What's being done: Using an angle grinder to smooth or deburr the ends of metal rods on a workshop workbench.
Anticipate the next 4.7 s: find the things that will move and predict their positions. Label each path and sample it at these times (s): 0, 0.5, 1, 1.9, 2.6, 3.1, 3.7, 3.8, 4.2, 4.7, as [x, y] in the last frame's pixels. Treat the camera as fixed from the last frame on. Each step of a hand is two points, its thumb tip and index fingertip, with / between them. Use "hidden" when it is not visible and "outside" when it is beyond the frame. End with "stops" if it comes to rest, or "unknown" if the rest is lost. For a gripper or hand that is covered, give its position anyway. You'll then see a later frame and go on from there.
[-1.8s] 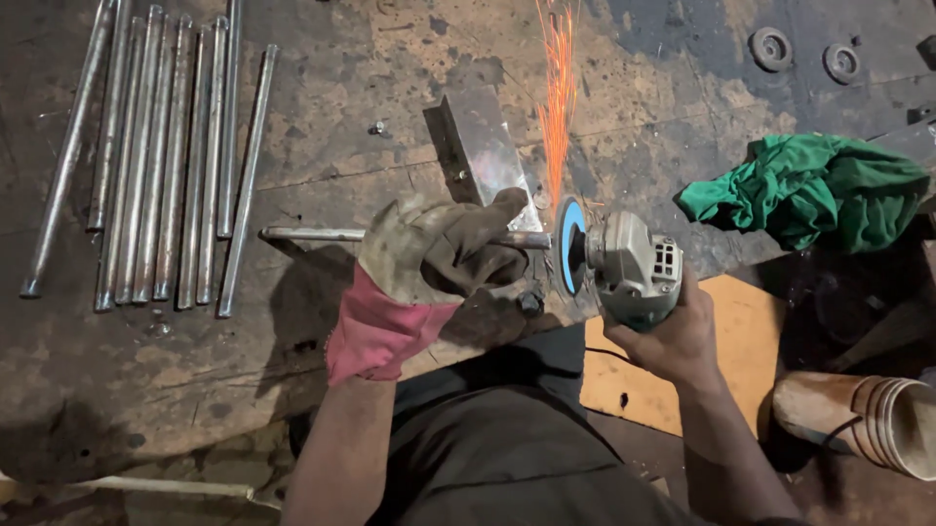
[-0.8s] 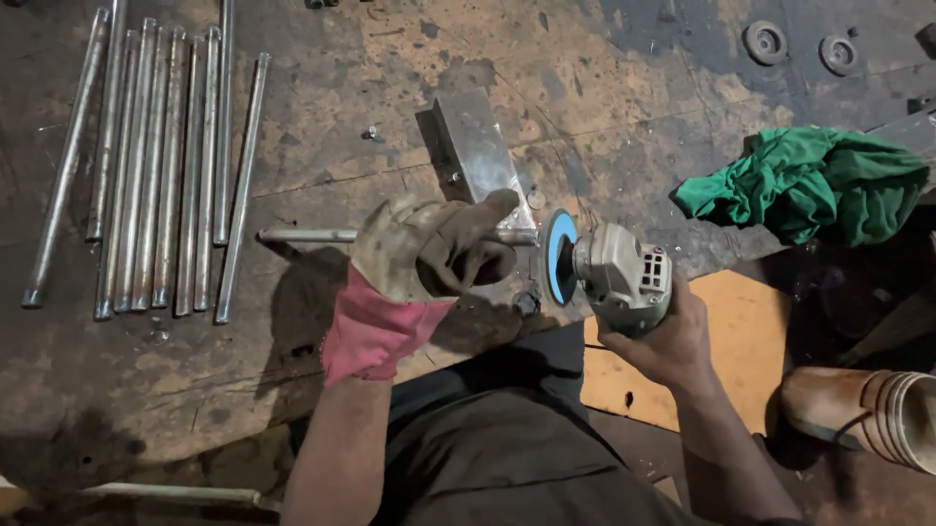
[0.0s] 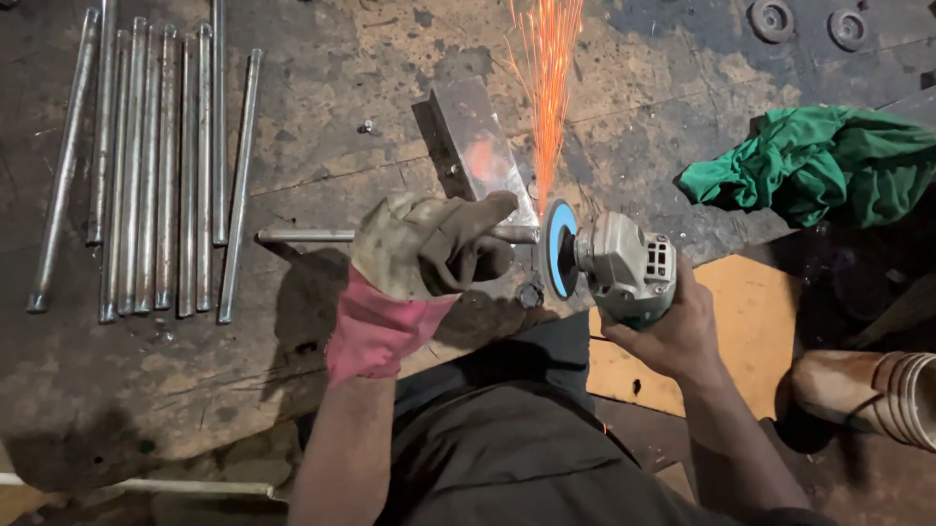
angle grinder with blue disc: [624, 266] [621, 271] [625, 256] [625, 259] [611, 254] [626, 255] [641, 244] [640, 244] [629, 261] [628, 264]
left hand: [476, 226]/[504, 195] [485, 241]/[503, 205] [490, 251]/[447, 211] [474, 237]/[495, 196] [469, 230]/[461, 205] [481, 274]/[441, 204] [490, 275]/[483, 214] [488, 264]/[472, 207] [481, 239]/[486, 202] [473, 279]/[449, 210]
right hand: [602, 313]/[645, 248] [602, 316]/[639, 256] [601, 305]/[642, 250] [596, 303]/[639, 248] [595, 306]/[636, 247] [599, 304]/[639, 243] [614, 297]/[655, 241] [612, 299]/[652, 243] [603, 310]/[645, 248] [601, 311]/[642, 252]

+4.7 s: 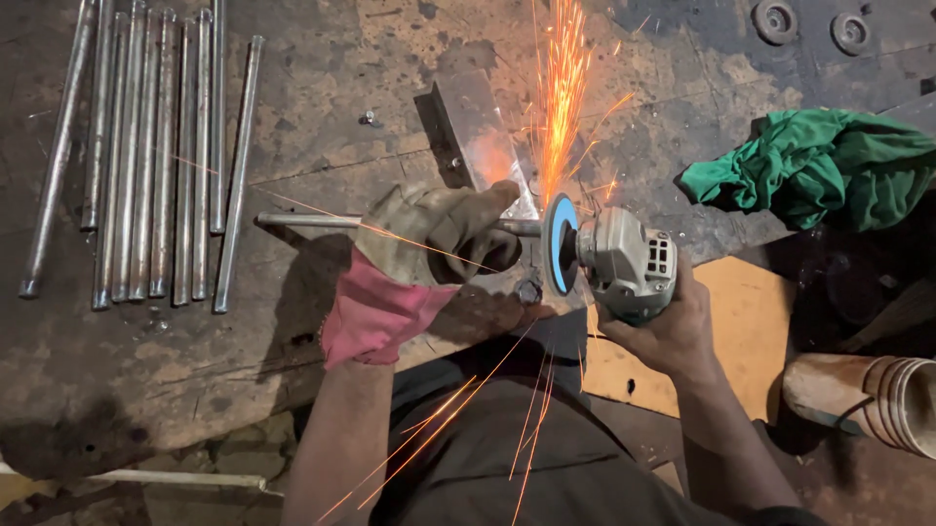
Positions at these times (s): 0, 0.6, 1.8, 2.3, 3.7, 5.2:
angle grinder with blue disc: [627, 262] [624, 266] [619, 260] [616, 265] [621, 267] [636, 278]
steel rod: [399, 224] [399, 226] [408, 223] [398, 225] [401, 223] [432, 152]
left hand: [473, 271]/[451, 202] [478, 277]/[467, 205] [475, 254]/[450, 198] [468, 244]/[460, 202] [468, 226]/[492, 210] [431, 225]/[423, 163]

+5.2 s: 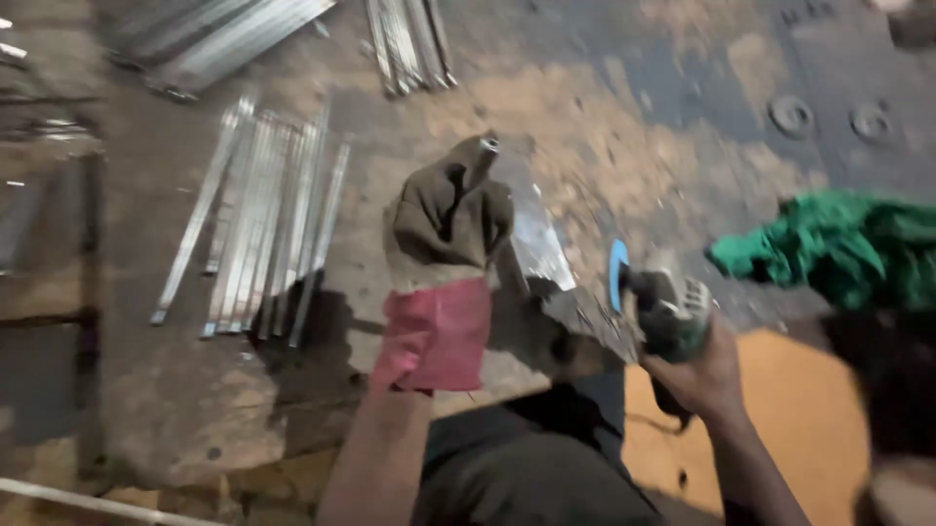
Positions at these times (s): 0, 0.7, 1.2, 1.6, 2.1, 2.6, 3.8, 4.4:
angle grinder with blue disc: [668, 310] [684, 257] [685, 265] [686, 267] [676, 272] [659, 295] [598, 332] [602, 334]
steel rod: [471, 190] [446, 97] [434, 102] [423, 101] [419, 114] [420, 269] [425, 298] [429, 298]
left hand: [468, 255]/[462, 200] [394, 187]/[383, 153] [367, 199]/[353, 170] [353, 234]/[338, 209] [391, 241]/[368, 205] [465, 273]/[454, 233] [483, 313]/[491, 265] [474, 317]/[472, 270]
right hand: [639, 349]/[670, 297] [642, 304]/[686, 263] [641, 314]/[684, 272] [642, 315]/[683, 278] [637, 320]/[677, 282] [627, 343]/[658, 302] [592, 385]/[626, 314] [587, 389]/[624, 319]

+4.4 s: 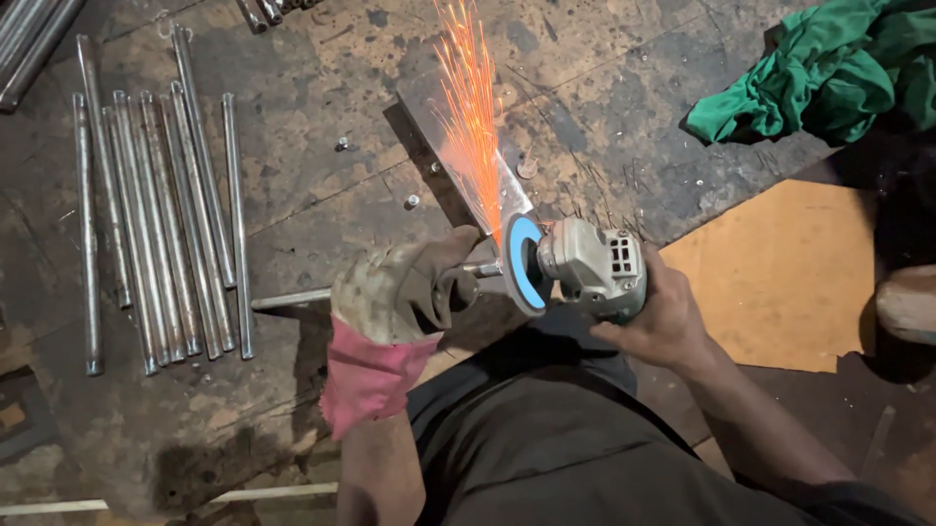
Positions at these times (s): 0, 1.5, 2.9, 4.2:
left hand: [436, 290]/[411, 247] [424, 288]/[403, 257] [395, 310]/[393, 265] [410, 313]/[387, 259]

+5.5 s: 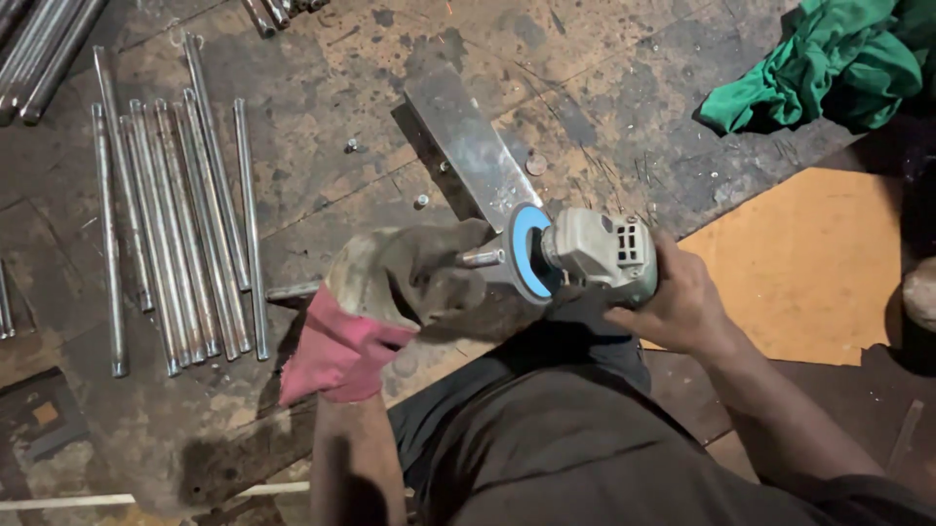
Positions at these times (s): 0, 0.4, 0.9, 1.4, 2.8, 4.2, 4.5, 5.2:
angle grinder with blue disc: [598, 253] [617, 243] [603, 253] [607, 262] [603, 266] [605, 257] [606, 259] [606, 266]
left hand: [411, 287]/[402, 233] [462, 281]/[421, 243] [473, 264]/[458, 214] [473, 269]/[456, 215] [470, 269]/[449, 232] [462, 278]/[409, 248] [463, 280]/[419, 249] [459, 275]/[428, 246]

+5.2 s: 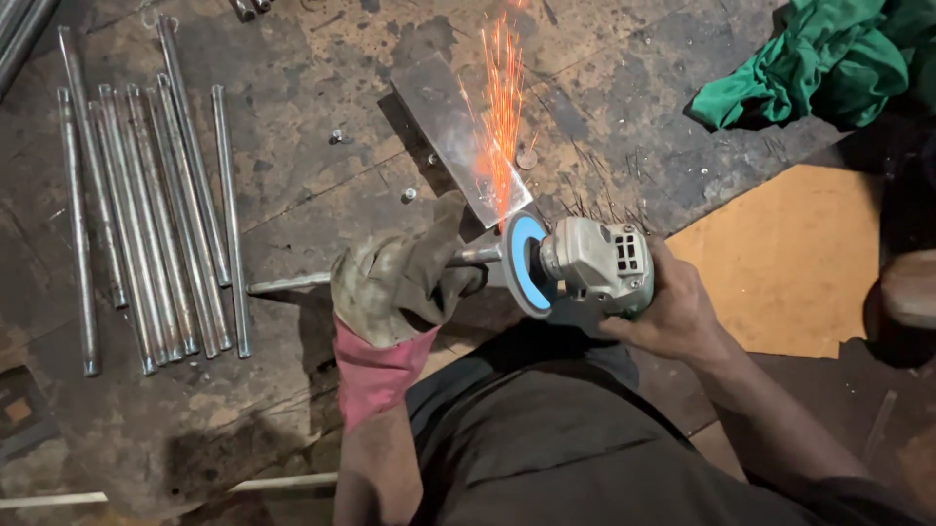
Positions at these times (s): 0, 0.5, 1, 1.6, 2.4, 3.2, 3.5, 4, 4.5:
left hand: [452, 273]/[421, 243] [449, 272]/[409, 247] [454, 267]/[425, 235] [454, 272]/[444, 229] [451, 270]/[428, 235] [461, 275]/[447, 231] [459, 269]/[452, 235] [458, 273]/[416, 246] [451, 276]/[413, 247]

